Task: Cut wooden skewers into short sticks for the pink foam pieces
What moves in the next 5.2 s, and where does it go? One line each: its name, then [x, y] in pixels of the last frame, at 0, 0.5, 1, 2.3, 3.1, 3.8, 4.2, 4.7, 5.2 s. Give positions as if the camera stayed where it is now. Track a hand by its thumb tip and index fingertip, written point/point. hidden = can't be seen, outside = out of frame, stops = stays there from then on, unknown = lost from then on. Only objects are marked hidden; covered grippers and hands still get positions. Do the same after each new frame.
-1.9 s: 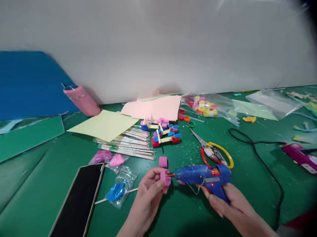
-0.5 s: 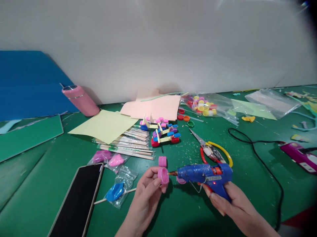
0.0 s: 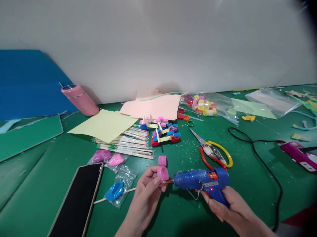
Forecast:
blue hot glue gun: [204, 180] [206, 181] [206, 181] [225, 134] stops
pink plastic bottle cap: [163, 174] [162, 175] [162, 175] [160, 172] [145, 169] [168, 164] [174, 171] stops
pink plastic bottle cap: [181, 179] [181, 179] [181, 179] [181, 179] [185, 178] [189, 173] [183, 169] stops
left hand: [161, 177]/[164, 172] [160, 176]/[164, 172] [160, 176]/[163, 172] [158, 174]/[161, 170] [142, 172]/[147, 169] [169, 165]/[167, 161] [176, 173]/[174, 169] stops
right hand: [208, 196]/[206, 203] [210, 197]/[206, 204] [212, 199]/[207, 205] [226, 141]/[229, 141] [184, 183]/[183, 172] [187, 184]/[179, 171] [181, 180]/[176, 169] [180, 185]/[174, 166] [180, 181]/[174, 164]

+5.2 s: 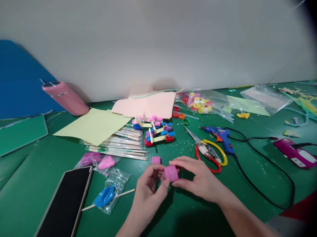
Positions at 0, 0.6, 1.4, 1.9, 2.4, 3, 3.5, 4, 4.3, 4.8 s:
left hand: [170, 177]/[168, 171] [169, 178]/[168, 172] [170, 179]/[169, 171] [168, 184]/[167, 170] [168, 185]/[169, 172] [169, 185]/[170, 171] [168, 185]/[171, 171] [169, 181]/[169, 167] [169, 183]/[170, 168] [168, 184]/[170, 170]

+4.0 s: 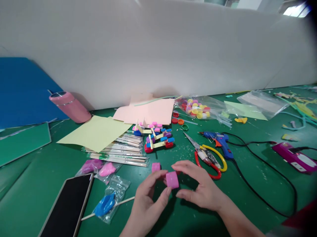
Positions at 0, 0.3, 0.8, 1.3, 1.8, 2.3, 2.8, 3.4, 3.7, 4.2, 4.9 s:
right hand: [178, 195]/[172, 170] [179, 190]/[172, 172] [179, 189]/[171, 172] [178, 191]/[173, 166] [177, 188]/[170, 172] [177, 190]/[171, 172] [177, 190]/[172, 172] [176, 191]/[171, 173] [176, 191]/[171, 174] [176, 190]/[171, 170] [176, 187]/[171, 172]

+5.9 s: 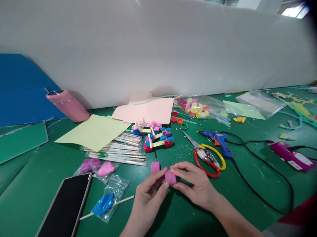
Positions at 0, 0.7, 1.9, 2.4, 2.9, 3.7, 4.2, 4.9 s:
pink plastic bottle cap: [173, 178] [175, 176] [169, 173] [170, 176] [176, 179] [173, 180] stops
left hand: [169, 184]/[169, 170] [169, 188]/[168, 168] [166, 177]/[165, 167] [163, 173]/[169, 179] [162, 175]/[164, 186] [165, 180]/[168, 172] [166, 181]/[169, 173] [167, 182]/[169, 173]
right hand: [176, 186]/[170, 171] [177, 184]/[170, 168] [179, 179]/[176, 158] [178, 179]/[177, 167] [174, 190]/[171, 172] [170, 194]/[167, 173] [172, 193]/[168, 172] [173, 191]/[168, 171]

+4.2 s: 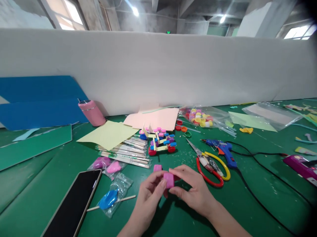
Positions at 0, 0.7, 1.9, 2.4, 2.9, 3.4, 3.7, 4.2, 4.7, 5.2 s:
left hand: [166, 181]/[170, 175] [167, 183]/[170, 174] [168, 178]/[171, 185] [173, 190]/[170, 173] [174, 194]/[173, 176] [174, 194]/[173, 175] [171, 188]/[172, 171] [172, 188]/[173, 173] [172, 189]/[174, 175] [173, 188]/[174, 175]
right hand: [172, 192]/[168, 172] [172, 191]/[169, 171] [174, 194]/[169, 174] [176, 185]/[171, 171] [178, 189]/[172, 174] [178, 190]/[172, 174] [176, 187]/[171, 170] [176, 192]/[172, 169] stops

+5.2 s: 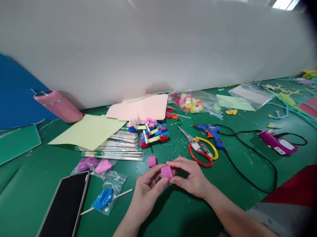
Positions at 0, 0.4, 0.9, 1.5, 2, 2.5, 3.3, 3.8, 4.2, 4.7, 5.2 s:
pink plastic bottle cap: [164, 173] [163, 169] [162, 174] [163, 176] [162, 174] [163, 173] [166, 166] [167, 162] [168, 164] [164, 163] [164, 163]
pink plastic bottle cap: [169, 172] [169, 168] [167, 173] [168, 174] [167, 172] [168, 173] [171, 166] [171, 162] [172, 161] [169, 162] [169, 163]
pink cylinder of joined caps: [152, 161] [152, 161] [152, 161] [152, 161] [152, 161] [152, 161] [152, 161] [152, 162] [151, 163] [148, 164] [155, 169]
left hand: [168, 179]/[168, 166] [166, 175]/[167, 161] [162, 170]/[169, 170] [163, 171]/[170, 173] [162, 169]/[166, 177] [165, 172]/[166, 167] [160, 169]/[162, 161] [154, 166]/[153, 153] [155, 162]/[151, 153] [149, 169]/[151, 157] [156, 173]/[157, 162]
right hand: [171, 183]/[165, 164] [170, 178]/[166, 162] [167, 183]/[162, 164] [167, 184]/[164, 167] [168, 184]/[163, 164] [165, 184]/[162, 166] [168, 174]/[167, 160] [170, 168]/[166, 155] [164, 173]/[168, 155] [172, 167]/[166, 156] [172, 167]/[165, 155]

